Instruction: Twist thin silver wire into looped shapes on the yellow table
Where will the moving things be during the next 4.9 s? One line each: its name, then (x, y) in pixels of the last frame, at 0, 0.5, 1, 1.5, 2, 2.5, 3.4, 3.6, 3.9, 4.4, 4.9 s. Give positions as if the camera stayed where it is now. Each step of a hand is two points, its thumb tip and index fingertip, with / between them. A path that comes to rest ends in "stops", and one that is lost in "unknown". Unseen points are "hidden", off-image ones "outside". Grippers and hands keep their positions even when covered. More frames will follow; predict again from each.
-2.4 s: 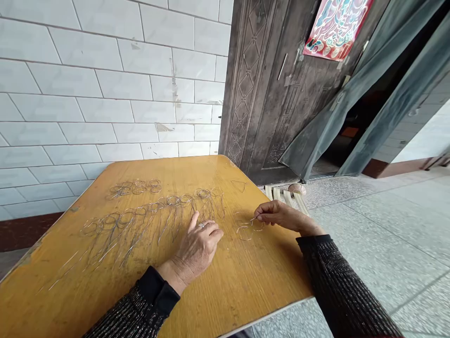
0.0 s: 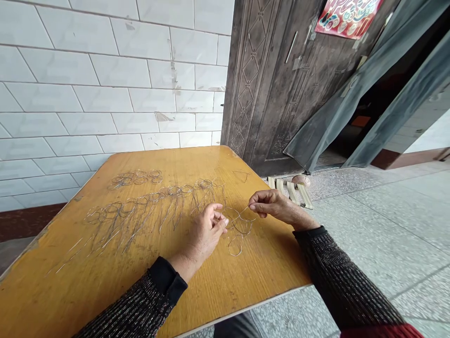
left hand: (225, 220)/(223, 210) (233, 235)/(231, 224) (229, 236)/(233, 237) (223, 233)/(230, 234) (220, 231)/(229, 235) (221, 231)/(230, 234) (230, 233)/(237, 236) (227, 231)/(234, 235) (226, 231)/(233, 236) (227, 234)/(235, 238) (229, 237)/(237, 244)
right hand: (250, 207)/(251, 210) (248, 211)/(251, 213) (247, 211)/(250, 214) (250, 208)/(256, 211) (255, 210)/(259, 212) (251, 219)/(254, 220) (258, 197)/(262, 203) (252, 198)/(256, 204) (257, 190)/(263, 196) (236, 210)/(235, 211) (245, 205)/(244, 207)

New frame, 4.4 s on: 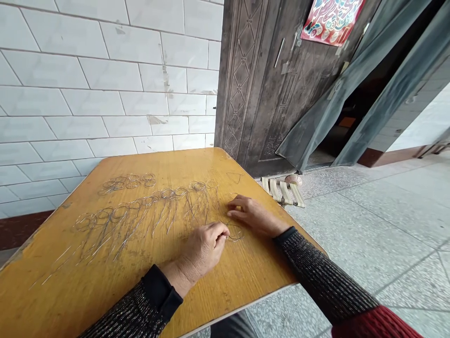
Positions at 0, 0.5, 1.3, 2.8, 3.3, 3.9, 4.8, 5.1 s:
thin silver wire: (233, 233) (234, 233) (224, 226) (218, 220) (217, 215) (218, 216) (218, 218) (215, 216)
left hand: (220, 236)/(228, 240) (222, 239)/(230, 245) (209, 228)/(217, 233) (206, 222)/(211, 226) (204, 221)/(210, 224) (205, 222)/(212, 226) (207, 224)/(212, 227) (212, 222)/(211, 224)
right hand: (229, 212)/(228, 212) (238, 206)/(237, 208) (239, 206)/(237, 203) (238, 207)/(238, 207) (246, 200)/(246, 198) (246, 198)/(247, 195) (236, 204)/(240, 205) (233, 206)/(237, 207)

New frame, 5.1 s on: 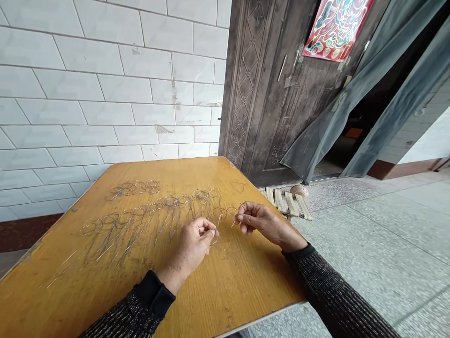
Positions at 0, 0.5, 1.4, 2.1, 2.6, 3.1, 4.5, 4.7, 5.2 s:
thin silver wire: (219, 225) (215, 226) (213, 233) (210, 229) (219, 236) (203, 224) (197, 217) stops
thin silver wire: hidden (250, 238) (241, 235) stops
figure-eight silver wire: (235, 210) (238, 210) hidden (249, 210) stops
left hand: (216, 231)/(215, 234) (211, 224)/(210, 227) (202, 235)/(204, 238) (200, 229)/(202, 232) (215, 240)/(213, 237) (198, 228)/(196, 226) (186, 219)/(180, 216) (186, 220)/(180, 218) (182, 219)/(177, 216)
right hand: (237, 216)/(241, 217) (242, 218)/(244, 218) (249, 214)/(247, 215) (226, 222)/(221, 216) (229, 229)/(227, 240) (211, 217)/(207, 224) (215, 214)/(215, 216) (215, 212)/(221, 219) (214, 218)/(213, 222)

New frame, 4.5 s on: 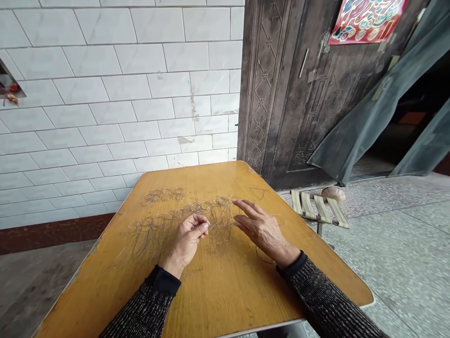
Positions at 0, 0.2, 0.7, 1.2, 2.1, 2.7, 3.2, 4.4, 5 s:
thin silver wire: (220, 223) (222, 223) (220, 224) (219, 227) (219, 232) (222, 234) (218, 227) (216, 242) (217, 241)
left hand: (210, 225)/(205, 222) (211, 226)/(205, 223) (207, 225)/(202, 222) (210, 229)/(209, 228) (217, 232)/(215, 232) (222, 235)/(219, 235) (207, 224)/(201, 223) (209, 226)/(209, 220) (211, 227)/(214, 219)
right hand: (236, 221)/(236, 223) (237, 219)/(242, 226) (235, 225)/(234, 228) (232, 230)/(229, 223) (227, 234)/(224, 237) (226, 236)/(228, 244) (232, 231)/(228, 232) (214, 227)/(217, 231) (217, 223)/(220, 229)

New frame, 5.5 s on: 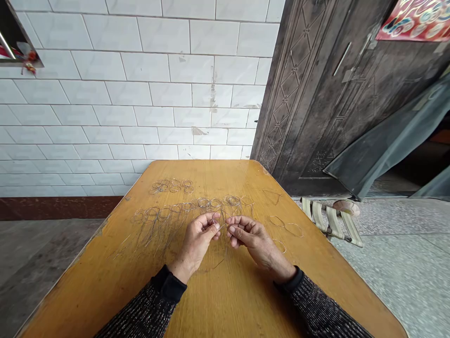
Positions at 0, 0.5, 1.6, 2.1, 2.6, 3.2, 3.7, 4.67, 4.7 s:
thin silver wire: (224, 239) (232, 233) (237, 229) (241, 230) (241, 229) (234, 234) (256, 215) hidden hidden
left hand: (220, 225)/(221, 216) (230, 231)/(234, 241) (231, 243)/(240, 246) (236, 243)/(243, 241) (239, 242)/(241, 248) (236, 237)/(236, 246) (237, 242)/(239, 245) (236, 245)/(240, 249) (236, 245)/(240, 249)
right hand: (230, 228)/(227, 224) (237, 220)/(235, 225) (239, 216)/(241, 223) (243, 212)/(245, 220) (244, 211)/(244, 217) (231, 225)/(234, 236) (254, 208)/(257, 214) (278, 228)/(277, 231) (280, 231)/(278, 234)

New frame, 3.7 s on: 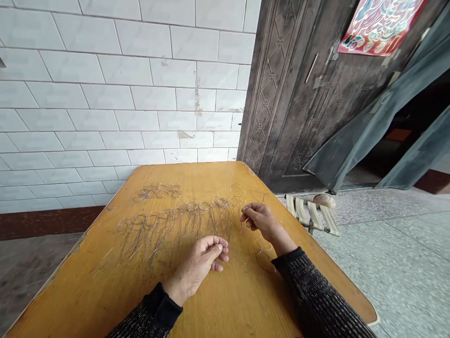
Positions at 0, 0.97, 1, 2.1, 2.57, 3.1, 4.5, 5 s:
thin silver wire: (265, 257) (265, 257) (265, 257) (216, 240) (209, 241) (213, 241) (214, 231) (212, 235)
left hand: (225, 245)/(227, 247) (225, 248)/(229, 251) (225, 248)/(229, 252) (211, 228)/(212, 235) (211, 227)/(213, 237) (216, 232)/(216, 234) (204, 224)/(200, 223) (210, 229)/(207, 229)
right hand: (241, 209)/(244, 215) (264, 227)/(263, 230) (266, 230)/(265, 233) (224, 234)/(223, 240) (216, 253)/(213, 248) (219, 250)/(216, 253) (233, 215)/(235, 214) (217, 238)/(213, 242)

